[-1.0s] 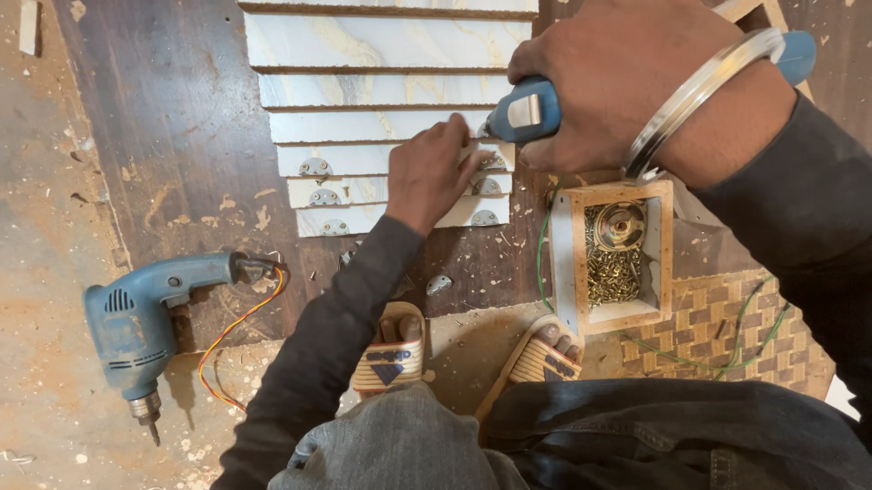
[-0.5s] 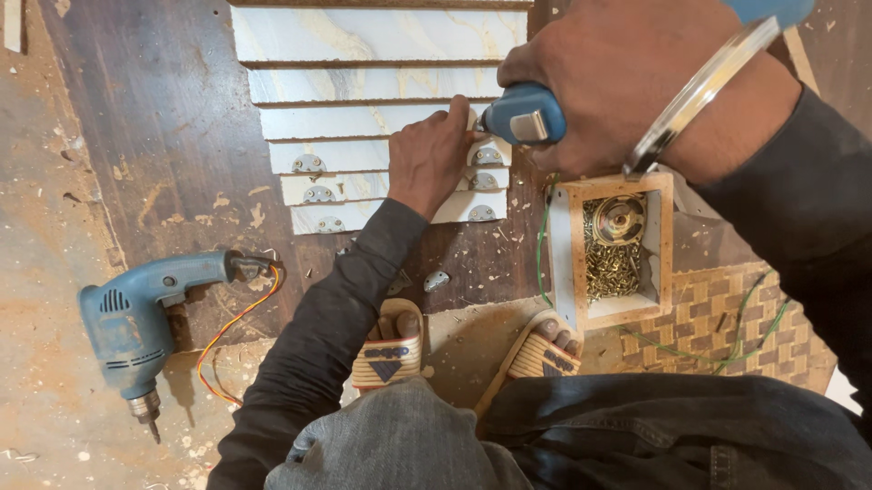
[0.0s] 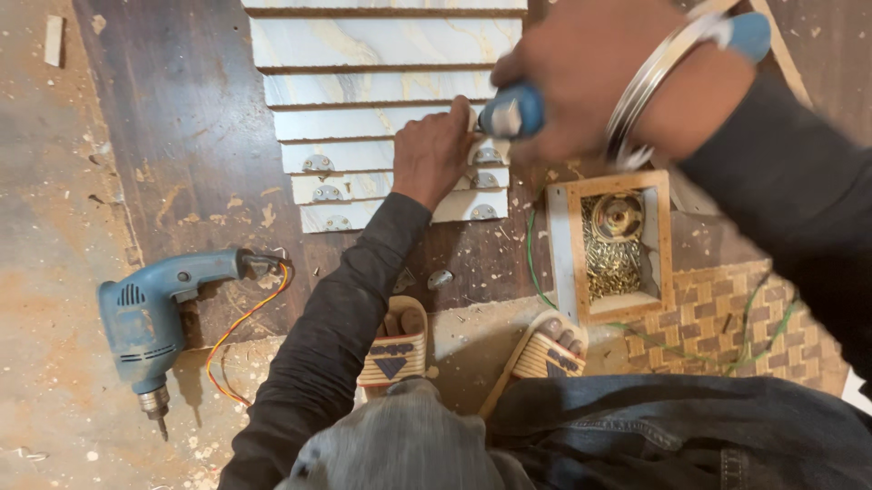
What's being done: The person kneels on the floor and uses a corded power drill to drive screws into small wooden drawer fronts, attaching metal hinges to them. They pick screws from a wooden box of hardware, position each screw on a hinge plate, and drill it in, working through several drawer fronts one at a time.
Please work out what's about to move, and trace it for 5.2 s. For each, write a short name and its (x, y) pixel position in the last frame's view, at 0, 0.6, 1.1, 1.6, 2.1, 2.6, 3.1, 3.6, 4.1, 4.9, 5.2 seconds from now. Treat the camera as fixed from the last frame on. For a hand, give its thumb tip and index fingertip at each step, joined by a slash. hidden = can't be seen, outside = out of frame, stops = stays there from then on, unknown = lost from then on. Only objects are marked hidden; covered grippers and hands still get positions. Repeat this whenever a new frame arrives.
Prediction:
blue electric screwdriver with metal clip: (515, 113) (541, 105) (521, 141) (514, 155) (530, 147) (523, 145) (518, 143) (482, 91) (414, 90) (391, 99) (387, 99)
half-round metal hinge plate: (440, 279) (440, 279) (440, 279) (440, 279) (440, 279) (440, 279) (387, 214) (319, 132) (316, 132) stops
small brass screw: hidden hidden (408, 134) (401, 133) (402, 131) (400, 144) (396, 162) (349, 120) (312, 128) (305, 134) (305, 134)
left hand: (482, 134)/(459, 125) (398, 127)/(410, 109) (388, 117)/(403, 111) (383, 122)/(398, 106) (390, 132)/(404, 106) (411, 253)/(408, 245) (435, 273)/(440, 256) (316, 134)/(309, 125) stops
right hand: (522, 148)/(521, 75) (547, 163)/(533, 65) (524, 204)/(518, 90) (517, 208)/(508, 109) (526, 202)/(527, 102) unknown

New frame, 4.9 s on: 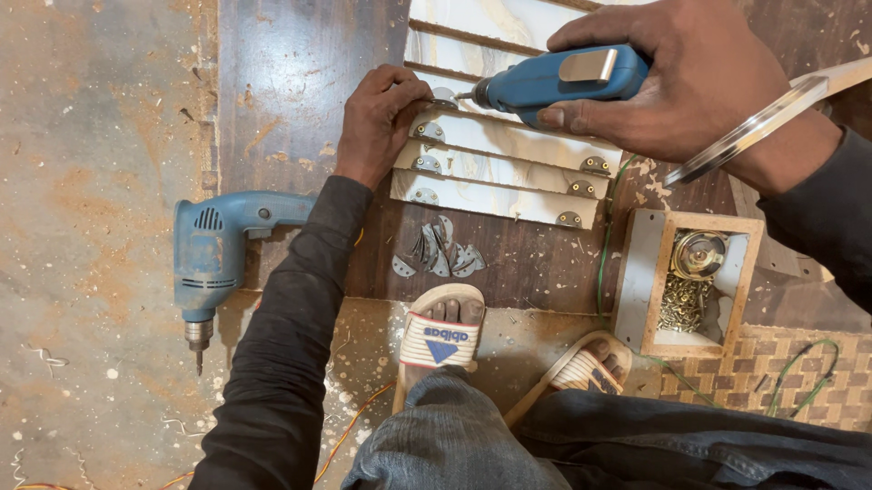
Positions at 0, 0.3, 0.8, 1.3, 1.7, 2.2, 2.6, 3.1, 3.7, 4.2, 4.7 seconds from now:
blue electric screwdriver with metal clip: (561, 83) (557, 82) (514, 32) (502, 51) (487, 67) (478, 80) (506, 50) (568, 98) (553, 94) (534, 93) (529, 90)
left hand: (424, 102)/(427, 95) (425, 102)/(428, 95) (424, 106)/(425, 96) (424, 110)/(426, 97) (422, 112)/(426, 94) (419, 109)/(423, 94) (416, 107)/(423, 92) (360, 133)/(364, 114) (412, 114)/(419, 89) (404, 105)/(414, 95) (400, 99)/(409, 90)
right hand: (555, 131)/(576, 41) (552, 127)/(567, 41) (513, 88)/(551, 45) (504, 103)/(508, 11) (492, 108)/(489, 23) (493, 111)/(497, 51) (510, 104)/(513, 28) (562, 152)/(565, 54) (547, 143)/(560, 53) (534, 142)/(535, 51) (528, 137)/(527, 47)

